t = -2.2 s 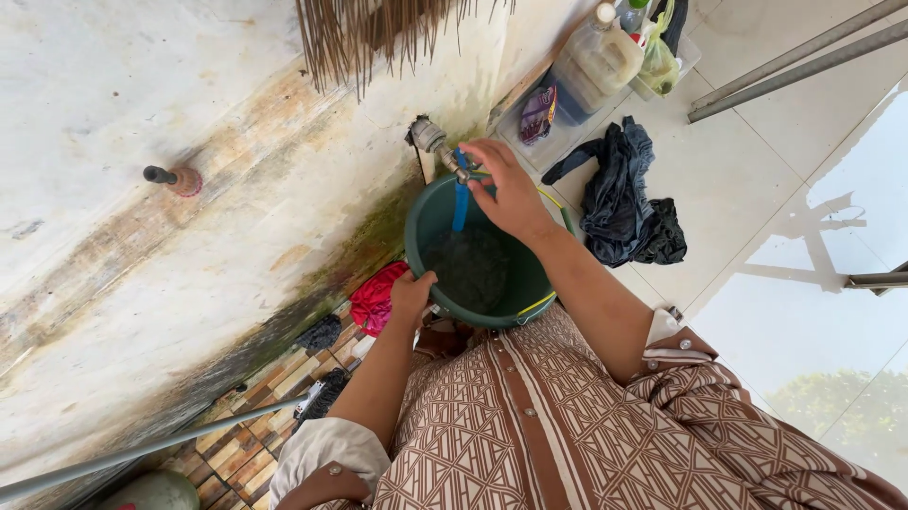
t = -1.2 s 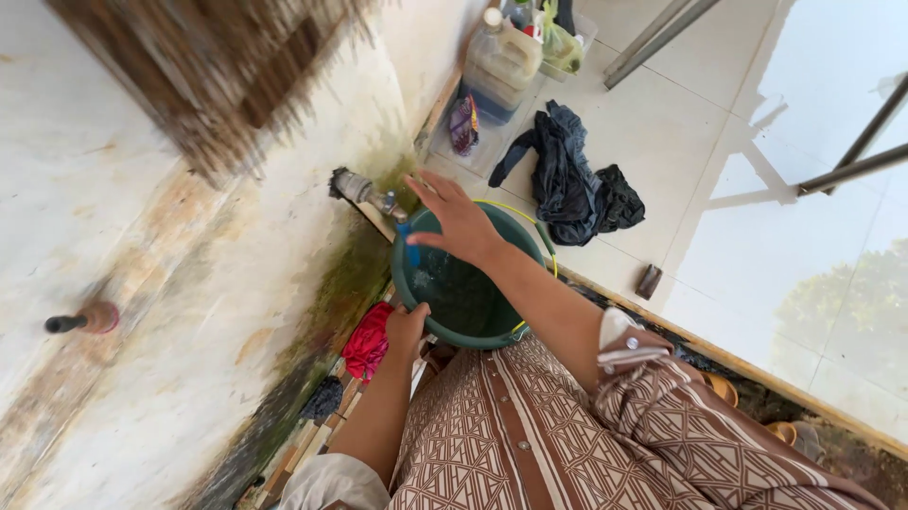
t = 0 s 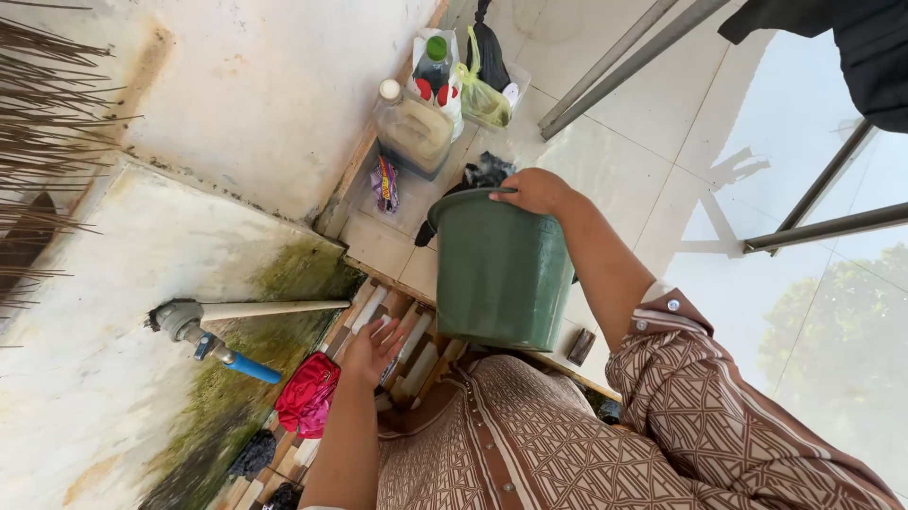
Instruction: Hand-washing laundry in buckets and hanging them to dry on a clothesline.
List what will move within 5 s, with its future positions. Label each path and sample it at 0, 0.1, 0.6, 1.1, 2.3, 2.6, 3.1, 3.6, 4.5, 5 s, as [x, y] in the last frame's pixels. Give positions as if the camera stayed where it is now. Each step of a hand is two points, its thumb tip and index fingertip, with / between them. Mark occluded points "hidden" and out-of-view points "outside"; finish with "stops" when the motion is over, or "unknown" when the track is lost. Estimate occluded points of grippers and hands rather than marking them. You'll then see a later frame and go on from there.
green bucket with yellow handle: [501, 269] [493, 279] [396, 336] [352, 339] [364, 336] [362, 338] [357, 337] [362, 325] [373, 338] [382, 353]
metal tap lever: [207, 346] [207, 346] [207, 346] [207, 346] [207, 346] [207, 346] [207, 346] [207, 346] [215, 355] [206, 377]
left hand: [375, 324]/[385, 319] [359, 343]/[368, 339] [278, 366]/[285, 355] [285, 423]/[277, 410] [260, 432]/[258, 425] [254, 444]/[254, 436] [249, 418]/[255, 417] [171, 402]/[151, 383] [223, 364]/[221, 353] [216, 377]/[202, 380]
right hand: [491, 199]/[504, 201] [482, 215]/[495, 215] [380, 401]/[373, 386] [274, 446]/[282, 399] [288, 380]/[278, 359] [288, 407]/[287, 379] [300, 469]/[292, 444] [298, 447]/[291, 424] [302, 462]/[298, 437] [297, 473]/[301, 450]

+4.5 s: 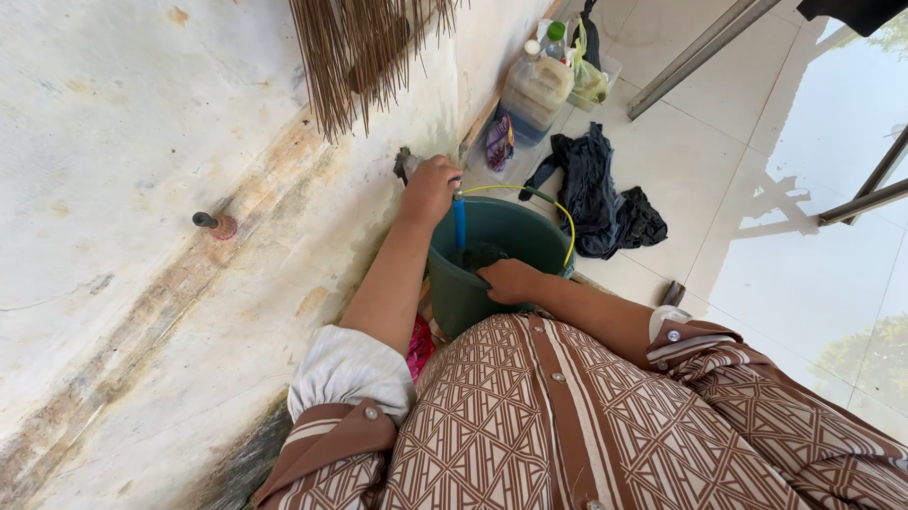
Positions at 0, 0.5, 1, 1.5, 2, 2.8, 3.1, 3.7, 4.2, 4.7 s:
green bucket with yellow handle: [494, 262] [500, 276] [499, 283] [554, 293] [724, 219] [807, 289] [812, 314] stops
left hand: [460, 186]/[460, 177] [461, 190]/[454, 187] [442, 188]/[445, 165] [584, 186]/[583, 165] [734, 151]/[723, 147] [695, 217]/[685, 210] [628, 208]/[608, 192] [605, 186]/[605, 199] [600, 200]/[584, 170] [600, 228]/[586, 189]
right hand: [492, 294]/[482, 281] [485, 306]/[483, 293] [502, 299]/[500, 288] [588, 272]/[587, 263] [859, 153]/[837, 166] [813, 258]/[821, 257] [745, 242]/[770, 230] [629, 211]/[636, 209] [614, 197]/[637, 179] [611, 177]/[625, 172]

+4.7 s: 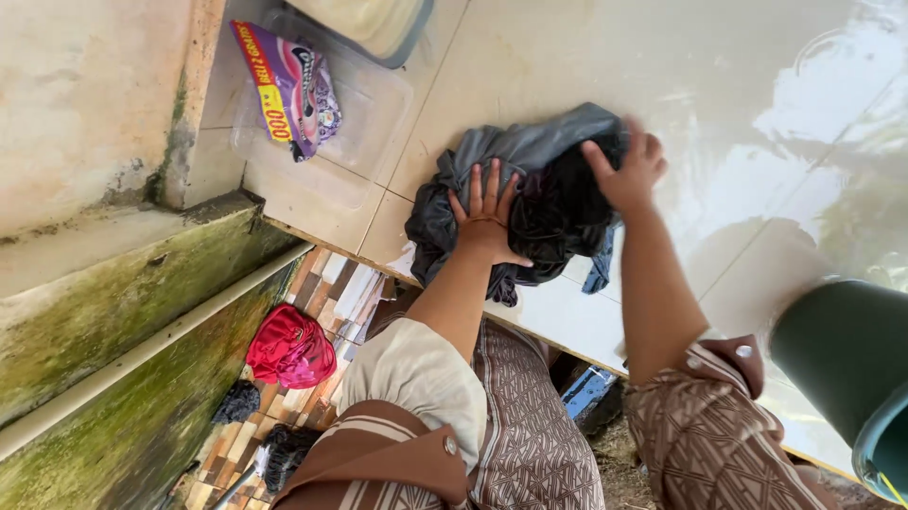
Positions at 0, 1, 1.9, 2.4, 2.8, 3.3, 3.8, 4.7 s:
bundle of dark grey and black clothes: [522, 198] [509, 204] [481, 201] stops
purple detergent pouch: [291, 91] [291, 91] [494, 227] [573, 269] [559, 266] [553, 235] [570, 213] [578, 194]
left hand: [526, 267]/[512, 172] [454, 208]/[454, 173] [417, 260]/[429, 255] [400, 253]/[405, 236] [416, 262]/[417, 247] [401, 266]/[405, 248] [408, 265]/[411, 247] [412, 260]/[416, 242]
right hand: [564, 156]/[605, 127] [517, 217]/[561, 163] [572, 246]/[541, 214] [591, 318]/[603, 284] [596, 300]/[614, 264] [586, 272]/[606, 234] [591, 269]/[610, 231] [603, 249]/[617, 215]

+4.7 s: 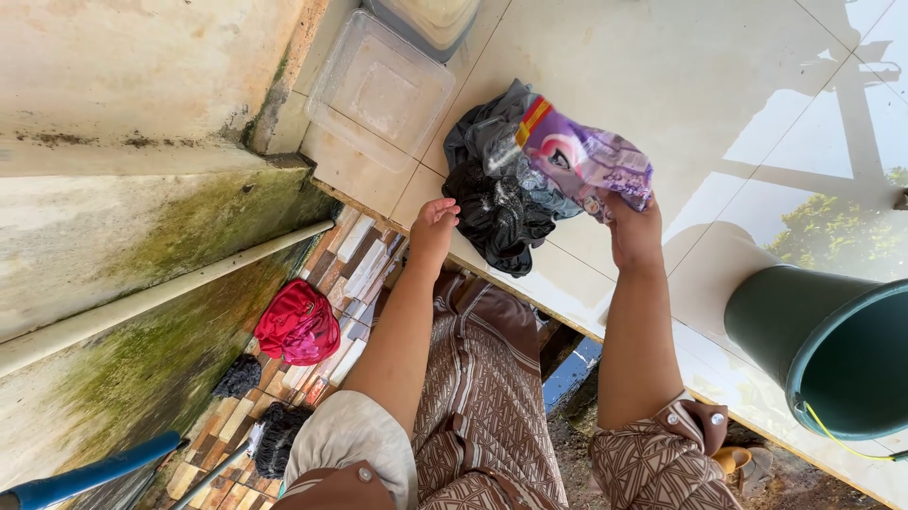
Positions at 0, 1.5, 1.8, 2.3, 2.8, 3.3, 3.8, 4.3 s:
purple detergent pouch: [585, 160] [334, 88] [329, 97] stops
translucent jerrycan with white cap: [428, 23] outside outside outside outside outside outside outside
left hand: [451, 213]/[453, 202] [330, 121]/[291, 118] outside outside outside outside outside outside
right hand: [601, 199]/[612, 176] outside outside outside outside outside outside outside

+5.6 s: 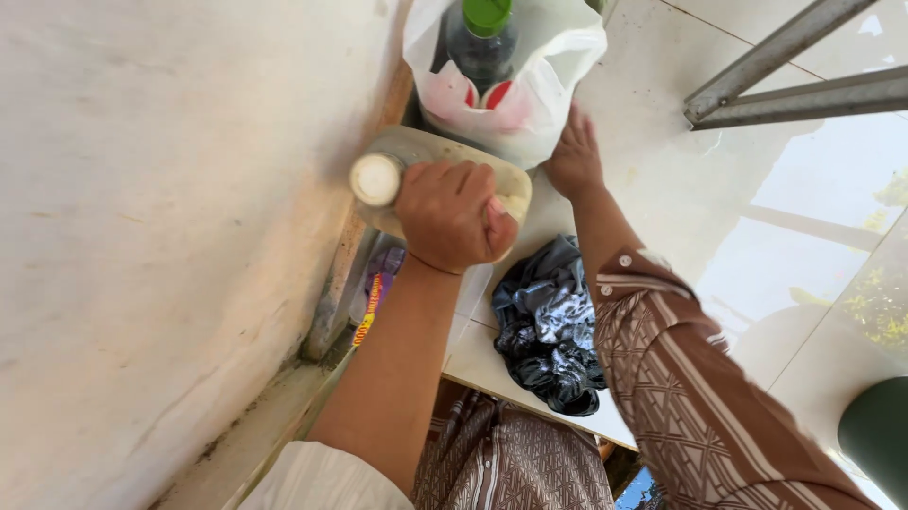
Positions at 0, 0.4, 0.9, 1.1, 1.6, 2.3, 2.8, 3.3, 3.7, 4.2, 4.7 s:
bundle of dark grey and black clothes: [549, 324] [549, 324] [549, 324] [549, 324] [549, 324] [549, 324] [549, 324] [549, 324] [559, 303] [634, 332] [639, 315]
translucent jerrycan with white cap: [437, 187] [424, 182] [427, 175] [438, 172] [439, 174] [434, 183] [407, 173] [393, 168] stops
white plastic bag of bottles: [499, 78] [499, 78] [499, 78] [494, 84] [478, 139] [478, 139] [478, 139] hidden hidden hidden hidden
left hand: [499, 199]/[483, 199] [497, 203]/[481, 203] [492, 204]/[478, 203] [494, 209]/[483, 205] [491, 208]/[480, 202] [497, 217]/[482, 212] [494, 218]/[479, 217] [592, 270]/[580, 244] [602, 307]/[548, 273] [593, 323]/[603, 319] [644, 339]/[615, 306]
right hand: [540, 153]/[547, 114] [605, 178]/[645, 159] [583, 119]/[643, 82] [551, 61]/[583, 40] [574, 72]/[579, 21] [599, 152]/[640, 125] [668, 192]/[697, 164] [631, 256]/[647, 226] [755, 320]/[782, 313] [726, 393]/[732, 347] [643, 341]/[660, 332]

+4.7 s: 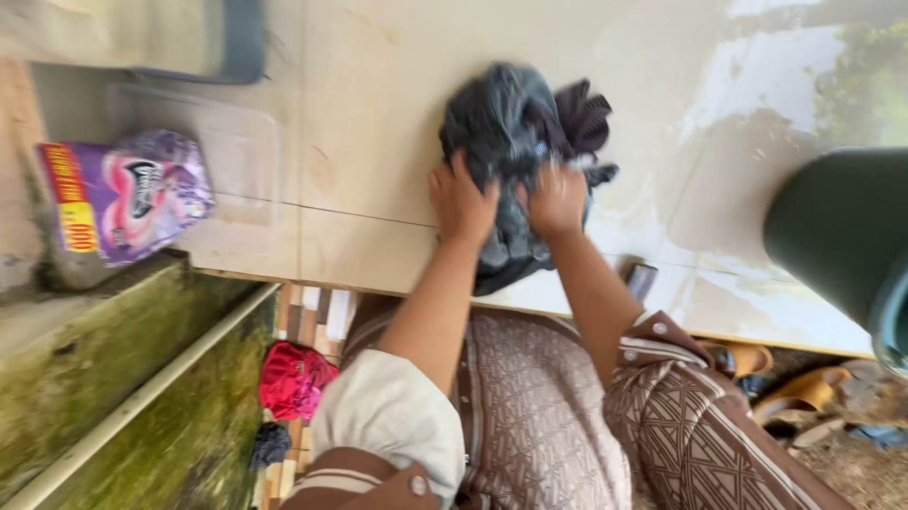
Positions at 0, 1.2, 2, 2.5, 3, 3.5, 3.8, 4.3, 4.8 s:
bundle of dark grey and black clothes: [519, 170] [494, 190] [395, 206] [457, 210] [470, 209] [475, 178] [459, 187] [453, 195] [512, 254]
left hand: [501, 186]/[460, 154] [469, 134]/[464, 133] [328, 280]/[287, 276] [388, 190]/[399, 181] [469, 208]/[449, 188] [412, 146]/[423, 144] [410, 191]/[349, 148] [432, 169]/[412, 166] [410, 294]/[424, 266]
right hand: [519, 196]/[538, 181] [523, 138]/[545, 145] [293, 165]/[292, 98] [450, 169]/[473, 127] [474, 208]/[501, 187] [478, 180]/[493, 153] [517, 161]/[558, 147] [469, 168]/[499, 150] [609, 277]/[620, 241]

